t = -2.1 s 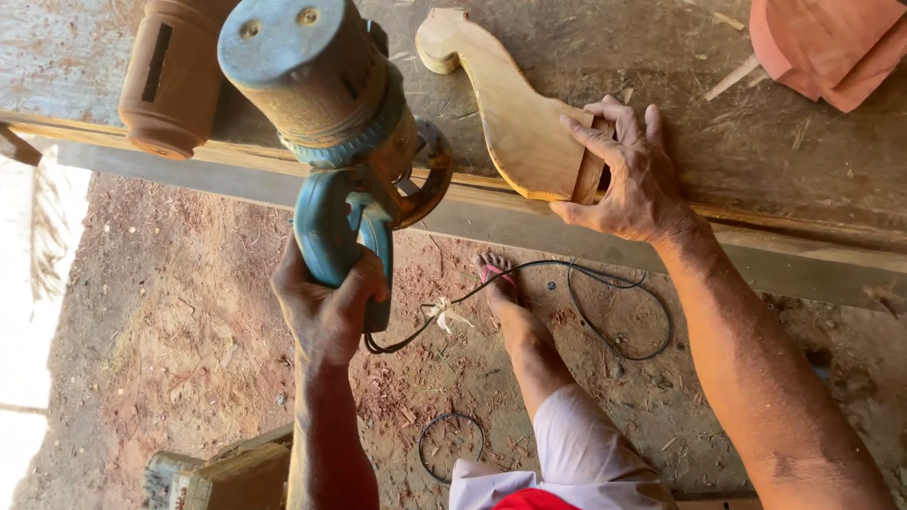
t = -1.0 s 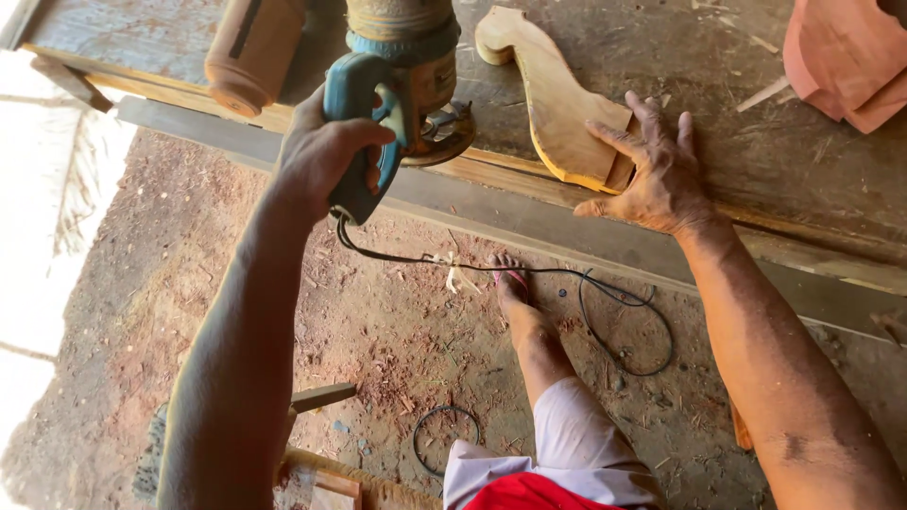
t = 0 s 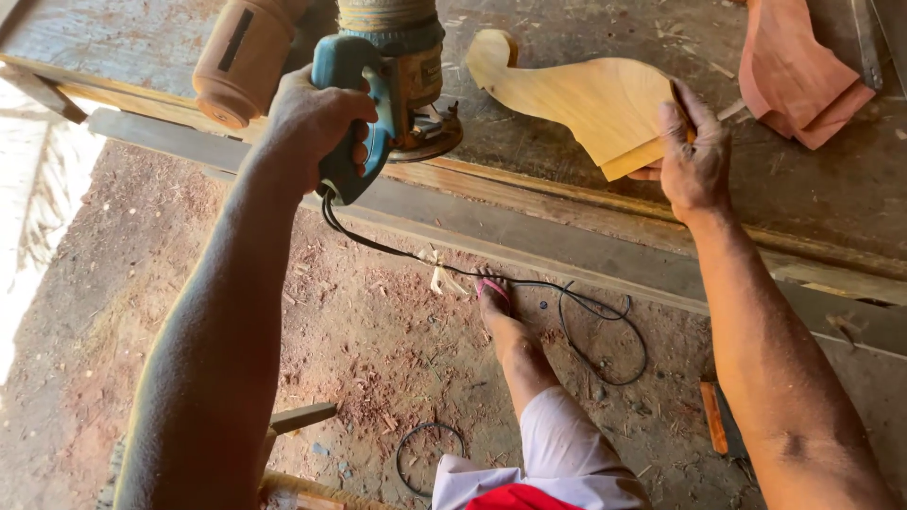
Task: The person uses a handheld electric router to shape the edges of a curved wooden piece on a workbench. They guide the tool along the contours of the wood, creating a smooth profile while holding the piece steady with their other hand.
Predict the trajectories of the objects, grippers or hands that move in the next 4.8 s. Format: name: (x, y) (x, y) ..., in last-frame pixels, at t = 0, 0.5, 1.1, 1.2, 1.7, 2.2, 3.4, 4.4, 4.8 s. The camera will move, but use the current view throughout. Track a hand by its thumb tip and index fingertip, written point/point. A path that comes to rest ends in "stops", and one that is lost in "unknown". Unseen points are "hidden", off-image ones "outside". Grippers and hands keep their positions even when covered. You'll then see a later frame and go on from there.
teal electric router: (385, 68) (387, 73) (383, 106) (386, 110) (380, 105) (409, 97) stops
curved light wooden piece: (588, 102) (587, 111) (579, 111) (578, 112) (577, 119) (576, 118) stops
left hand: (372, 108)/(365, 94) (374, 140)/(366, 108) (385, 166)/(373, 136) (397, 183)/(377, 145) (393, 189)/(378, 165) (418, 173)/(406, 161) (413, 164)/(400, 122) (414, 180)/(401, 142) (410, 179)/(399, 132)
right hand: (668, 103)/(667, 76) (591, 169)/(648, 89) (601, 160)/(628, 87) (601, 163)/(625, 90) (599, 165)/(626, 100) (600, 169)/(618, 110) (595, 172)/(610, 119) stops

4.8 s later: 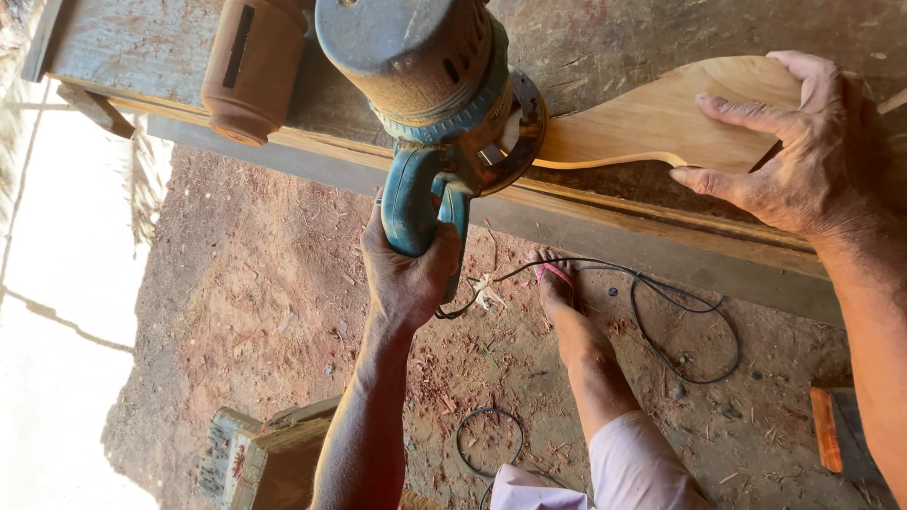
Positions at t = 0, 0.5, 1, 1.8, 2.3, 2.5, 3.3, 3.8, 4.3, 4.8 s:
teal electric router: (434, 125) (436, 120) (436, 118) (443, 98) (468, 78) (471, 77) (483, 69) (519, 78) (526, 94) (529, 109)
left hand: (444, 225)/(431, 168) (447, 227)/(433, 172) (448, 220)/(434, 162) (451, 204)/(441, 158) (471, 172)/(459, 131) (470, 176)/(460, 129) (477, 172)/(467, 139) (495, 181)/(492, 120) (497, 199)/(495, 147) (505, 207)/(502, 150)
right hand: (686, 190)/(721, 115) (684, 189)/(717, 116) (684, 189)/(714, 116) (682, 179)/(756, 74) (680, 185)/(755, 71) stops

